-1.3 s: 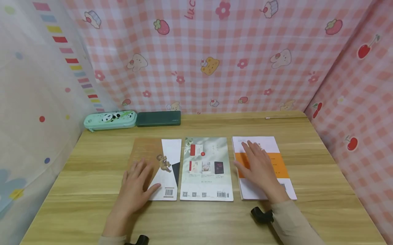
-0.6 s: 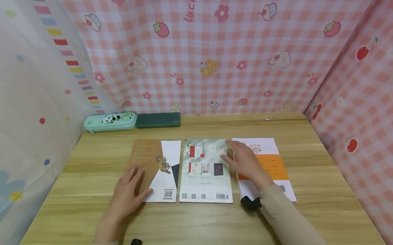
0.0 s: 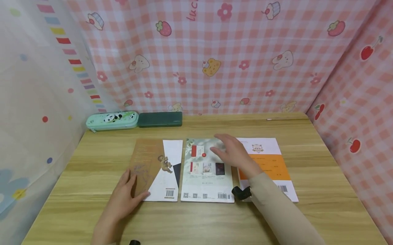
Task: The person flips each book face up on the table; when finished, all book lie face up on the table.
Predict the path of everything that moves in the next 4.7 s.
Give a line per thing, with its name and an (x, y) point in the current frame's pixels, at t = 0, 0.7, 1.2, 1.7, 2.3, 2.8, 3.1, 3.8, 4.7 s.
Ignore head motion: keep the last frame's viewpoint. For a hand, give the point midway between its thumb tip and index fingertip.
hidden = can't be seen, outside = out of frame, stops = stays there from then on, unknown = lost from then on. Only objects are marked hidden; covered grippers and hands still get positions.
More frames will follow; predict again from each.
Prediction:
brown and white Da Vinci book: (155, 169) (155, 169) (155, 169) (155, 169) (155, 169) (154, 169) (154, 170) (150, 170) (145, 161)
left hand: (144, 179) (139, 186) (135, 188) (131, 191) (131, 191) (131, 191) (131, 191) (130, 191) (123, 189)
right hand: (211, 141) (199, 140) (189, 141) (185, 142) (180, 143) (181, 142) (178, 142) (176, 141) (171, 127)

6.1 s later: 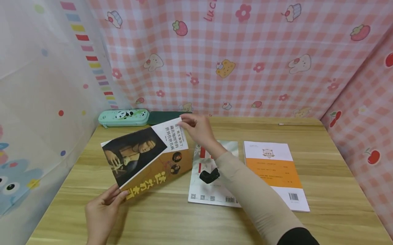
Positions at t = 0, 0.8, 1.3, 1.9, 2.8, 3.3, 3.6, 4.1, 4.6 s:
brown and white Da Vinci book: (149, 158) (149, 160) (153, 164) stops
left hand: (126, 184) (123, 182) (128, 181) (133, 172) (130, 161) (133, 157) (131, 158) (124, 164) (121, 168)
right hand: (179, 120) (174, 129) (169, 137) (174, 141) (183, 157) (184, 168) (185, 167) (185, 156) (186, 157)

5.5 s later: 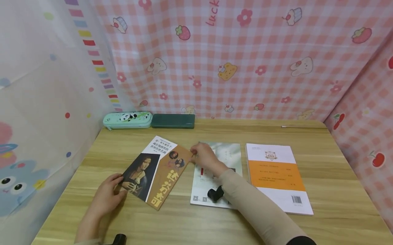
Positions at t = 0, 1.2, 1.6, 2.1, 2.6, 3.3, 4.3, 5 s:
left hand: (127, 181) (138, 186) (138, 185) (146, 175) (165, 173) (184, 177) (197, 186) (198, 190)
right hand: (189, 155) (188, 149) (184, 149) (192, 144) (207, 144) (221, 144) (235, 142) (237, 142)

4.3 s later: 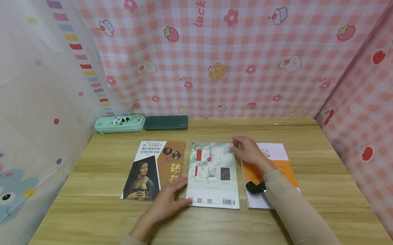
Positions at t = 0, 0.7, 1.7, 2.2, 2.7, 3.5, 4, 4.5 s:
white and pale green magazine: (212, 174) (212, 174) (210, 173) (210, 172) (209, 168) (208, 159) (208, 152) (203, 150)
left hand: (191, 188) (193, 191) (192, 191) (189, 190) (189, 188) (181, 179) (177, 175) (172, 171)
right hand: (228, 142) (231, 142) (229, 143) (231, 142) (232, 138) (234, 132) (234, 128) (233, 128)

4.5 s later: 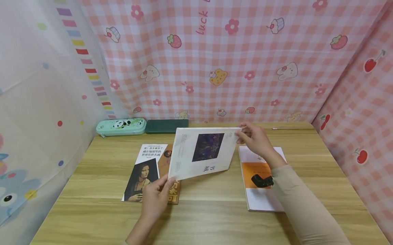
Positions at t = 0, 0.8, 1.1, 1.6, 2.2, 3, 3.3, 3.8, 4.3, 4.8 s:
white and pale green magazine: (204, 152) (200, 158) (202, 163) (203, 168) (203, 168) (203, 168) (203, 167) (201, 167) stops
left hand: (174, 173) (173, 175) (176, 180) (175, 178) (174, 165) (177, 154) (178, 154) (169, 162) (172, 172) (178, 181)
right hand: (233, 131) (224, 134) (221, 141) (223, 144) (226, 152) (228, 171) (227, 168) (229, 167) (228, 157) (224, 151)

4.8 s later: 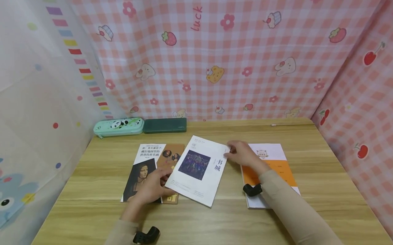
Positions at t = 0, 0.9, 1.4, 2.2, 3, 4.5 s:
white and pale green magazine: (199, 169) (207, 170) (212, 172) stops
left hand: (176, 180) (188, 185) (193, 188) (198, 182) (222, 183) (248, 194)
right hand: (223, 150) (222, 146) (224, 148) (230, 143) (246, 144) (271, 147)

